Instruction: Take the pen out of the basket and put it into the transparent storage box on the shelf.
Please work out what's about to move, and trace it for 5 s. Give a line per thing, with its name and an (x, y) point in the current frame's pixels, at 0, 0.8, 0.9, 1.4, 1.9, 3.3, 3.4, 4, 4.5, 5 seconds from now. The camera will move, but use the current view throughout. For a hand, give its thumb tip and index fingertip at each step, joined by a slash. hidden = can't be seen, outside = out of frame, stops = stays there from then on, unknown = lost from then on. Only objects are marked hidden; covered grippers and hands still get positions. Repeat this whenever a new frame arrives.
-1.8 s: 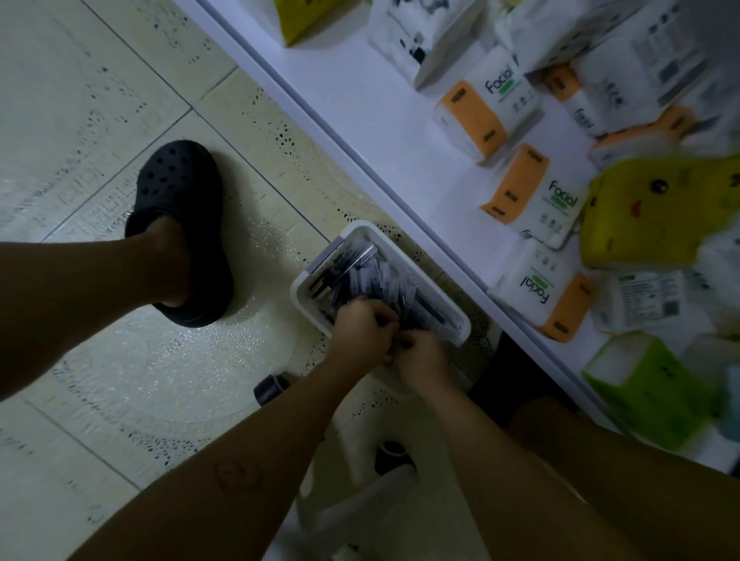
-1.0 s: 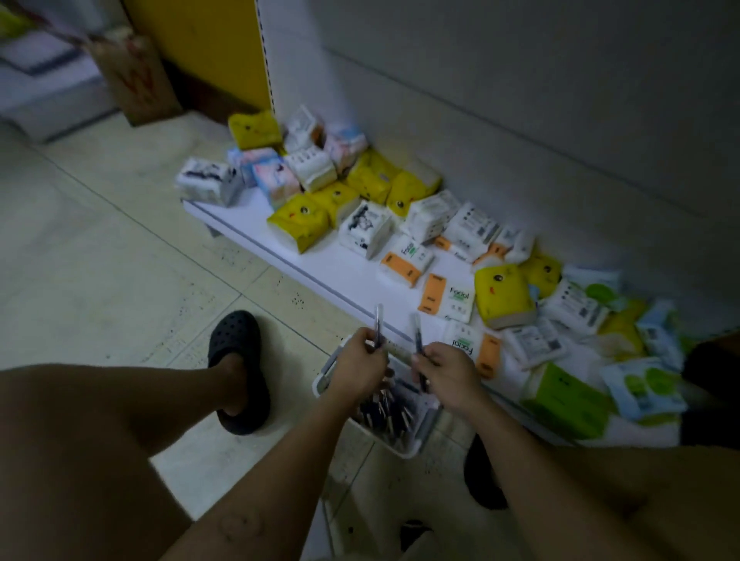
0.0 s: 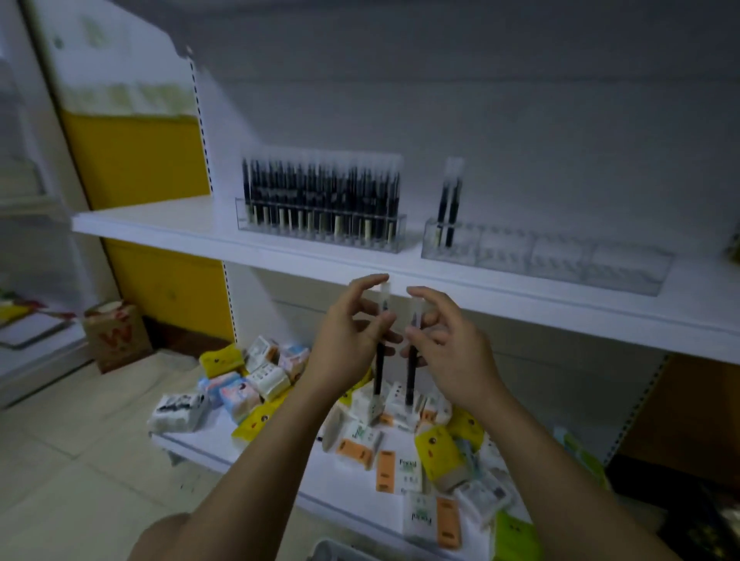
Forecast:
black pen with clear cap: (382, 341) (436, 188) (436, 178) (443, 176) (436, 186) (441, 211) stops
black pen with clear cap: (413, 350) (484, 192) (482, 173) (462, 187) (452, 213) stops
left hand: (391, 310)/(390, 275) (445, 142)/(440, 117) (445, 134)/(439, 112) (453, 134)/(446, 118) (445, 139)/(437, 125) (441, 208)/(435, 167) (432, 227)/(427, 185) (364, 430)/(356, 396) (362, 556)/(347, 537) outside
right hand: (406, 324)/(407, 287) (482, 153)/(503, 113) (478, 137)/(504, 99) (458, 158)/(475, 129) (457, 193)/(459, 154) (442, 217)/(459, 160) (431, 234)/(442, 184) (370, 440)/(372, 404) outside/(385, 544) outside

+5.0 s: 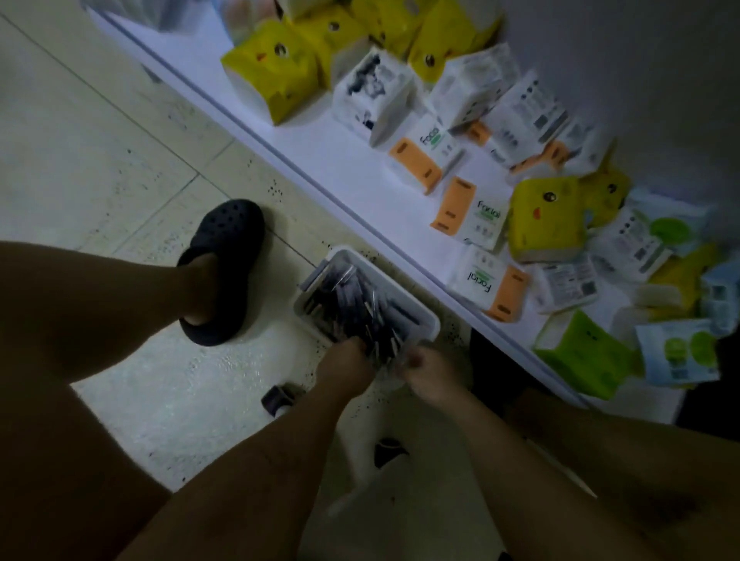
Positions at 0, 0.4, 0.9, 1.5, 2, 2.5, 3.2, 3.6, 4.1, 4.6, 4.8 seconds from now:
black pen with clear cap: hidden hidden hidden hidden (383, 287) (436, 250) hidden hidden hidden hidden hidden
black pen with clear cap and beige end: hidden hidden hidden hidden (412, 279) (497, 218) hidden hidden hidden hidden hidden
left hand: (369, 360)/(366, 365) (383, 342)/(381, 335) (379, 342)/(382, 330) (373, 337)/(361, 318) (390, 284)/(386, 301) (503, 230)/(522, 90) unknown
right hand: (398, 371)/(401, 376) (391, 347)/(387, 342) (377, 357)/(374, 345) (391, 349)/(396, 331) (413, 302)/(404, 313) (519, 239)/(495, 208) unknown

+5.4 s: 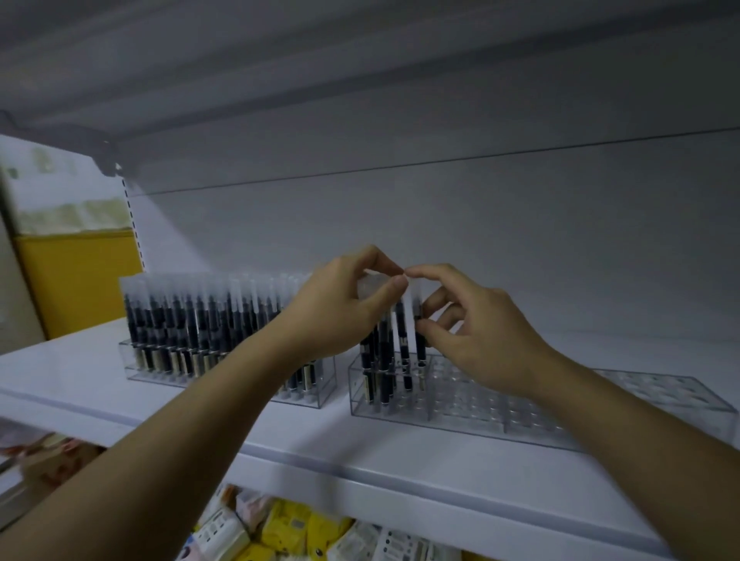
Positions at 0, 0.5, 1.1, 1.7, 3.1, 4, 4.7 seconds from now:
left hand: (410, 276)/(408, 273) (384, 323)/(377, 252) outside/(233, 555) outside outside outside outside
right hand: (413, 318)/(402, 267) (413, 321)/(410, 255) outside outside outside outside outside

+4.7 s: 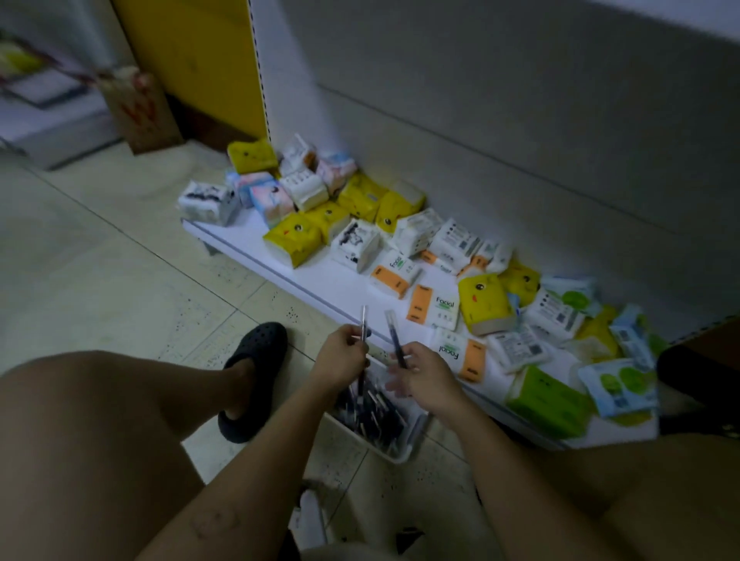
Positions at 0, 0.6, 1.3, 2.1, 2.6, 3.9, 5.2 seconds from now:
black pen with clear cap: (363, 344) (370, 325) (604, 41) outside outside outside outside
black pen with clear cap and beige end: (395, 344) (415, 302) (720, 44) hidden outside outside outside
left hand: (359, 345)/(368, 338) (390, 288)/(393, 285) outside unknown
right hand: (397, 371)/(395, 366) (411, 302)/(403, 299) outside unknown

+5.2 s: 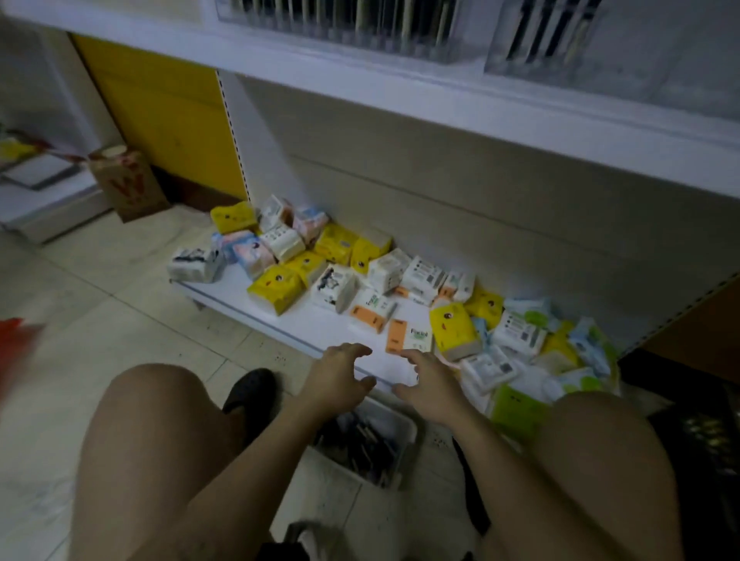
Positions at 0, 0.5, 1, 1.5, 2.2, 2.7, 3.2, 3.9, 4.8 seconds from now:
black pen with clear cap and beige end: hidden hidden hidden hidden hidden hidden (348, 414) (389, 305) (645, 11)
black pen with clear cap: hidden hidden hidden hidden hidden hidden hidden (405, 290) (682, 32)
left hand: (376, 375)/(369, 345) (350, 437)/(346, 441) (356, 444)/(352, 440) (363, 439)/(357, 440) (359, 444)/(363, 444) (351, 439)/(354, 431) (355, 428)/(348, 395) (393, 268)/(385, 251) outside
right hand: (389, 382)/(397, 347) (375, 430)/(381, 409) (365, 448)/(367, 454) (368, 462)/(372, 474) (369, 460)/(366, 460) (375, 459)/(373, 457) (381, 418)/(372, 432) (413, 280)/(400, 288) outside

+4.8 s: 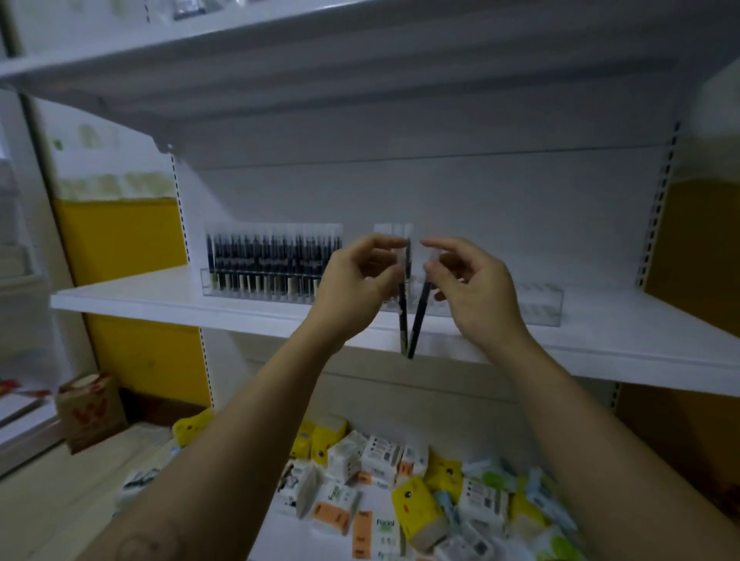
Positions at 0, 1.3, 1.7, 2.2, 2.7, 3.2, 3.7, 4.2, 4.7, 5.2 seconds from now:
black pen with clear cap and beige end: (402, 301) (396, 247) (397, 263) (396, 271) (396, 271) (396, 271) hidden hidden hidden hidden
black pen with clear cap: (422, 305) (409, 271) (408, 270) (408, 270) (408, 270) (408, 270) hidden hidden hidden hidden
left hand: (403, 265)/(406, 243) (394, 205)/(394, 192) (398, 222)/(400, 212) (392, 231)/(395, 218) (366, 342)/(369, 316) (326, 552)/(323, 511) outside outside outside outside
right hand: (426, 260)/(420, 236) (402, 236)/(402, 223) (405, 248)/(406, 218) (400, 255)/(403, 212) (373, 356)/(376, 315) (345, 557)/(347, 510) outside outside outside outside

